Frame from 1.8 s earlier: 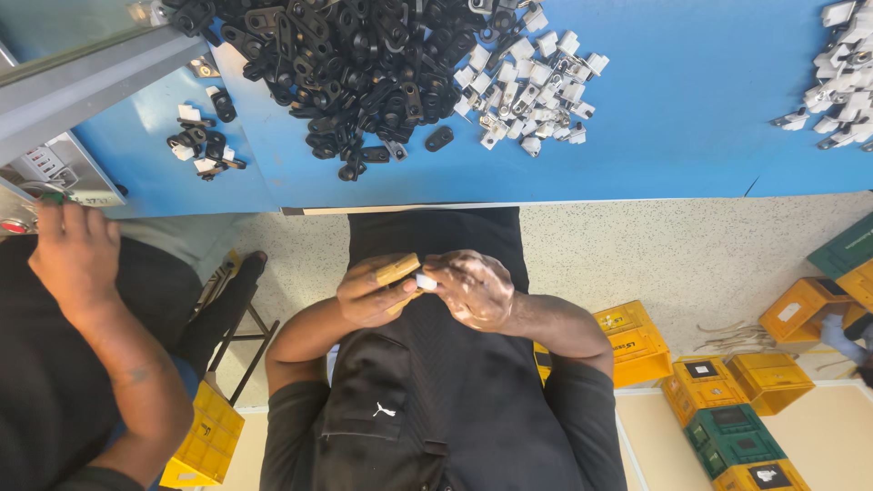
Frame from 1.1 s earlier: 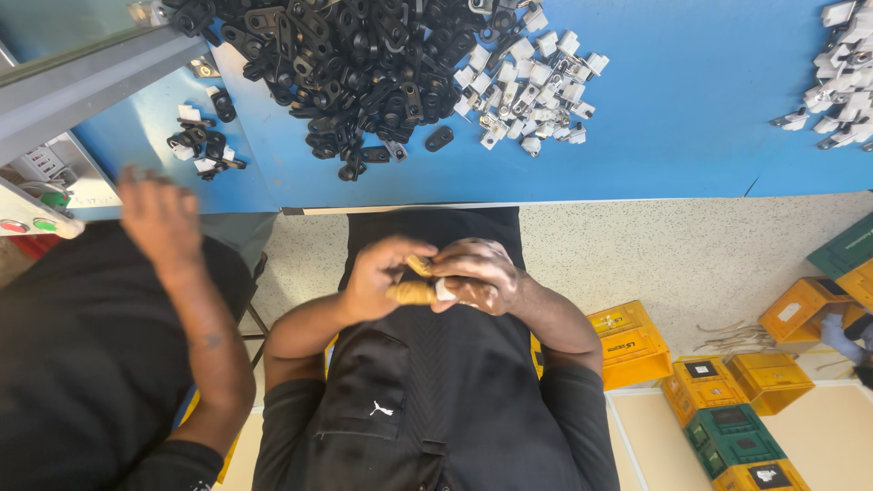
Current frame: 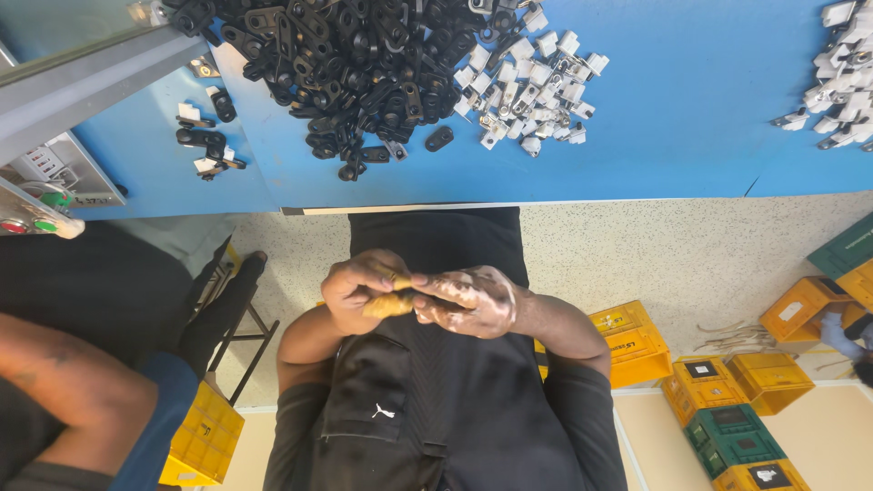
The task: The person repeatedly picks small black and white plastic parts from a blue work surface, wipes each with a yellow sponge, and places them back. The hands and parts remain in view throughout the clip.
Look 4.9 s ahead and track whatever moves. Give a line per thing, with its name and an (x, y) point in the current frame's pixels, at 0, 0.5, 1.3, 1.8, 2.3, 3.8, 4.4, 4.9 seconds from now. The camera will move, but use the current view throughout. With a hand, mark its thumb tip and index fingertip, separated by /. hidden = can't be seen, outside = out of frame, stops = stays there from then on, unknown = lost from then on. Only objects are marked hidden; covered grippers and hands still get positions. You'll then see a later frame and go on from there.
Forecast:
black and white clip assembly: (415, 297) (399, 313) (368, 247) (153, 153) (153, 153) (153, 153) (153, 153) hidden
black oval plastic part: (351, 170) (351, 170) (351, 170) (351, 170) (354, 166) (396, 276) (399, 292) (409, 304)
white clip with metal tab: (531, 145) (531, 145) (531, 145) (531, 144) (457, 273) hidden (410, 302) (422, 308)
left hand: (402, 308)/(386, 287) (395, 311)/(375, 300) (355, 257)/(342, 237) (360, 187)/(341, 165) (369, 175)/(366, 165) (392, 275)/(399, 260) (401, 307)/(389, 290) (409, 329)/(399, 293)
right hand: (423, 307)/(441, 305) (412, 302)/(437, 311) (403, 244)/(390, 237) (524, 138)/(563, 142) (469, 291)/(446, 262) (418, 302)/(412, 294) (416, 305)/(435, 312) (423, 300)/(432, 295)

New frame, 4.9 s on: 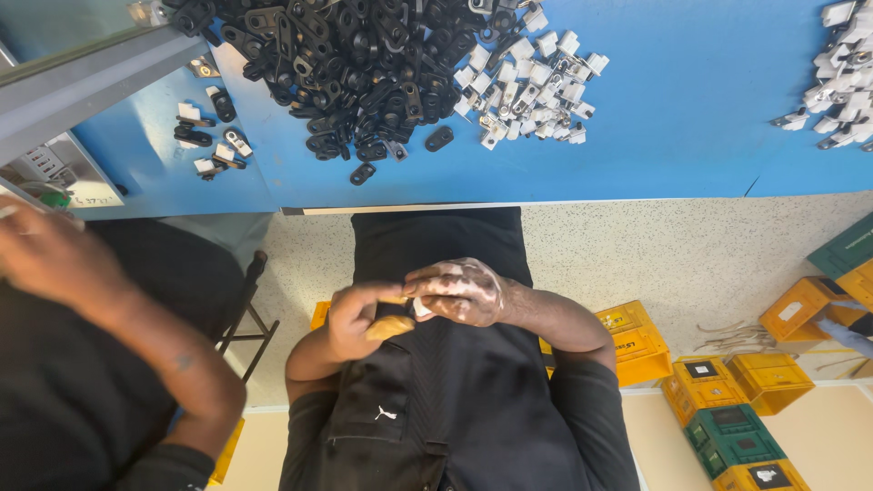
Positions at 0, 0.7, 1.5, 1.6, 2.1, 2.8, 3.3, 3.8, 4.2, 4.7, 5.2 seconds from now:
black oval plastic part: (408, 304) (414, 303) (417, 291) (416, 288) (313, 181) (214, 143) stops
white clip with metal tab: (421, 308) (423, 310) (425, 313) (424, 302) (326, 191) (203, 141) stops
black oval plastic part: (362, 173) (362, 173) (362, 173) (362, 173) (362, 173) (362, 175) (407, 202) (408, 217) (412, 246) (409, 272) (430, 263)
white clip with metal tab: (492, 136) (492, 136) (492, 136) (492, 136) (492, 136) (470, 245) (469, 236) (461, 232) (446, 231) (444, 251) (442, 273)
left hand: (409, 330)/(398, 294) (407, 332)/(389, 301) (418, 311)/(406, 275) (417, 297)/(400, 286) (310, 193)/(297, 181) (366, 183)/(356, 170) (397, 203)/(400, 185) (398, 219)/(401, 203) (400, 243)/(410, 225) (409, 264)/(418, 251) (432, 276)/(423, 257)
right hand: (422, 301)/(431, 296) (419, 326)/(418, 315) (420, 305)/(427, 285) (414, 306)/(435, 291) (440, 222)/(435, 195) (485, 242)/(457, 235) (473, 244)/(453, 226) (465, 240)/(452, 225) (454, 248)/(453, 228) (433, 280)/(438, 276) (443, 268)/(454, 266)

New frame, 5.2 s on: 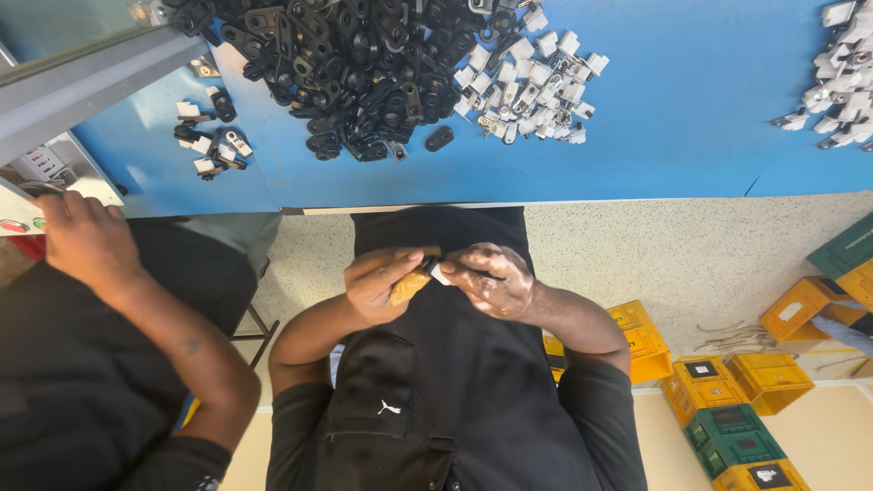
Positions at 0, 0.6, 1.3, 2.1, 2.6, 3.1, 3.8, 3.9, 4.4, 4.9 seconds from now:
black oval plastic part: (428, 265) (431, 277) (425, 312) (422, 305) (421, 301) (301, 188) (192, 112) stops
white clip with metal tab: (441, 274) (448, 287) (430, 316) (418, 317) (427, 319) (316, 194) hidden hidden hidden hidden
black oval plastic part: (372, 153) (372, 153) (372, 153) (372, 153) (372, 153) (372, 153) (374, 186) (386, 190) (423, 258) (417, 277)
white clip with metal tab: (510, 132) (510, 132) (510, 132) (510, 132) (510, 132) (510, 132) (498, 199) (467, 256) (433, 254) hidden
left hand: (430, 278)/(422, 258) (430, 296)/(420, 270) (416, 330)/(398, 304) (410, 327)/(394, 295) (406, 321)/(391, 313) (294, 198)/(286, 194) (389, 185)/(370, 180) (398, 193)/(385, 165) (416, 248)/(426, 236) (405, 270)/(422, 257)
right hand: (442, 269)/(453, 267) (440, 295)/(447, 273) (425, 320)/(445, 318) (412, 308)/(429, 303) (414, 321)/(438, 303) (452, 207)/(458, 178) (494, 205)/(499, 196) (471, 256)/(468, 242) (433, 259)/(441, 253) (432, 283)/(431, 277)

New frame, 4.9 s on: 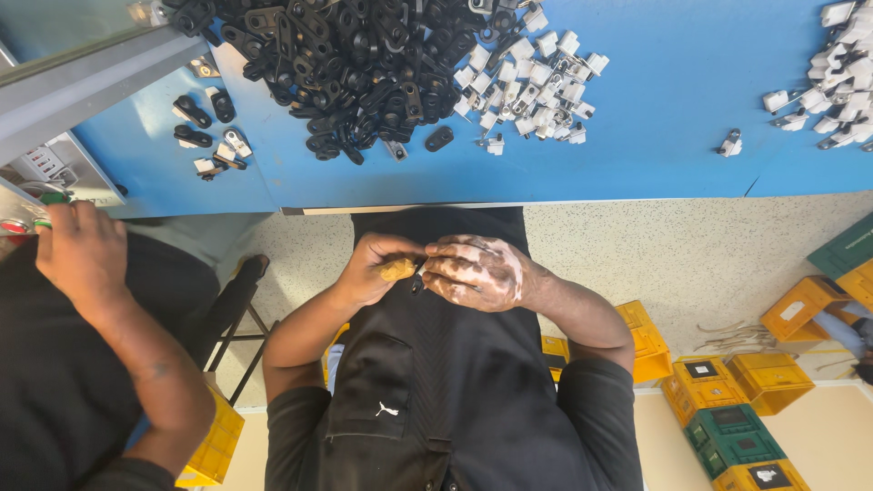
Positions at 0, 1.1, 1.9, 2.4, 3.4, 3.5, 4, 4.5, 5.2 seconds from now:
black oval plastic part: (417, 277) (423, 268) (406, 279) (413, 272) (404, 288) (404, 286) (395, 268) (227, 132) (227, 132)
white clip with metal tab: hidden (423, 279) hidden hidden (410, 299) (412, 294) (403, 280) (239, 131) (239, 131)
black oval plastic part: (396, 149) (396, 149) (396, 149) (396, 149) (396, 149) (396, 149) (396, 149) (396, 149) (409, 185)
white clip with metal tab: (495, 145) (495, 145) (495, 145) (495, 145) (495, 145) (495, 145) (495, 145) (494, 147) (472, 273)
left hand: (405, 269)/(422, 256) (414, 290)/(411, 254) (399, 291)/(379, 281) (404, 296)/(389, 291) (398, 292)/(390, 272) (404, 283)/(391, 264) (377, 277)/(365, 264) (272, 174)/(254, 165) (423, 188)/(423, 168)
right hand: (432, 282)/(431, 277) (425, 275)/(430, 270) (410, 284)/(419, 286) (422, 280)/(430, 271) (408, 291)/(422, 286) (407, 282)/(416, 274) (393, 280)/(416, 269) (485, 153)/(504, 128) (474, 284)/(468, 262)

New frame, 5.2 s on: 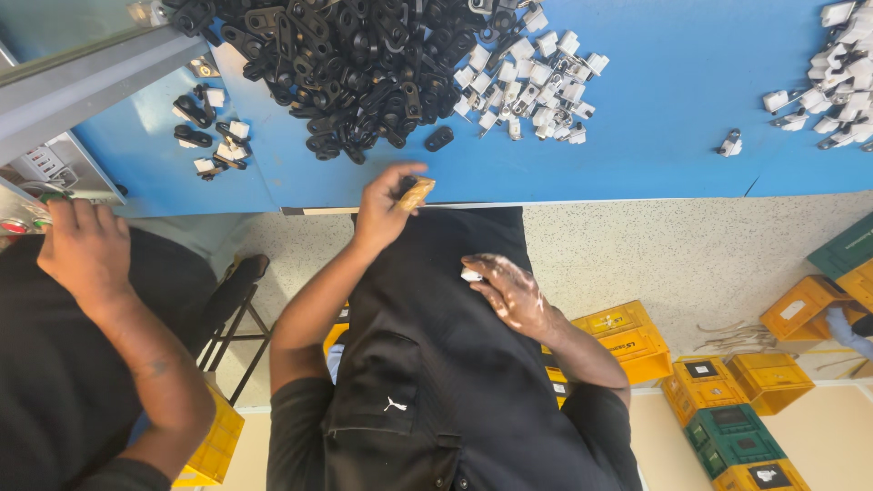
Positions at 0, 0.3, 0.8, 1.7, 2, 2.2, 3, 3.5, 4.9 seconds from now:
black oval plastic part: (408, 185) (419, 248) (408, 282) (412, 297) (424, 285) (423, 285) (432, 283) (433, 287) (166, 141)
white clip with metal tab: (471, 274) (458, 251) (444, 271) (419, 305) (435, 292) (438, 291) (437, 300) (436, 306) (162, 133)
left hand: (421, 189)/(422, 169) (411, 248)/(426, 229) (404, 273)/(413, 264) (414, 306)/(409, 292) (419, 302)/(407, 264) (412, 295)/(399, 276) (427, 304)/(410, 287) (434, 303)/(422, 285) (314, 168)/(292, 150)
right hand: (473, 284)/(466, 262) (459, 255)/(461, 246) (429, 292)/(418, 284) (420, 298)/(430, 298) (433, 292)/(441, 288) (436, 286)/(456, 285) (440, 295)/(464, 296) (434, 297)/(441, 293) (499, 134)/(517, 122)

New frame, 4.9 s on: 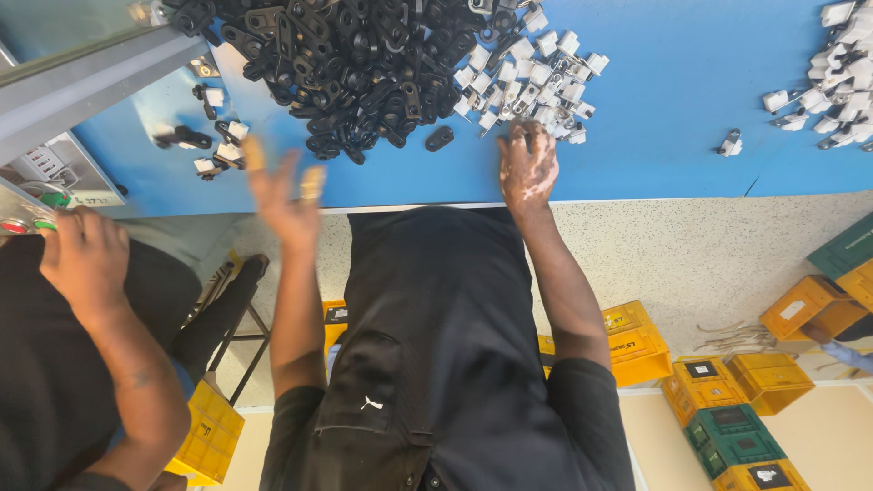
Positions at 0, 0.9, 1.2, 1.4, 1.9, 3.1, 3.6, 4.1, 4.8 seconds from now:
black oval plastic part: (327, 151) (411, 223) (420, 242) (422, 255) (424, 279) (437, 284) (437, 297) (423, 284) (420, 291)
white clip with metal tab: hidden (472, 272) (463, 280) hidden hidden (453, 284) (445, 294) (436, 303) (429, 310)
left hand: (314, 166)/(293, 148) (399, 222)/(408, 204) (405, 239)/(418, 223) (411, 252)/(425, 234) (423, 279)/(429, 263) (433, 305)/(418, 286) (430, 312)/(415, 297) (425, 303)/(406, 271) (412, 308)/(399, 289)
right hand: (500, 132)/(517, 120) (479, 283)/(462, 263) (465, 298)/(463, 271) (475, 281)/(464, 273) (440, 290)/(446, 286) (447, 304)/(461, 284) (441, 318)/(449, 305) (430, 287)/(442, 285) (425, 313)/(436, 300)

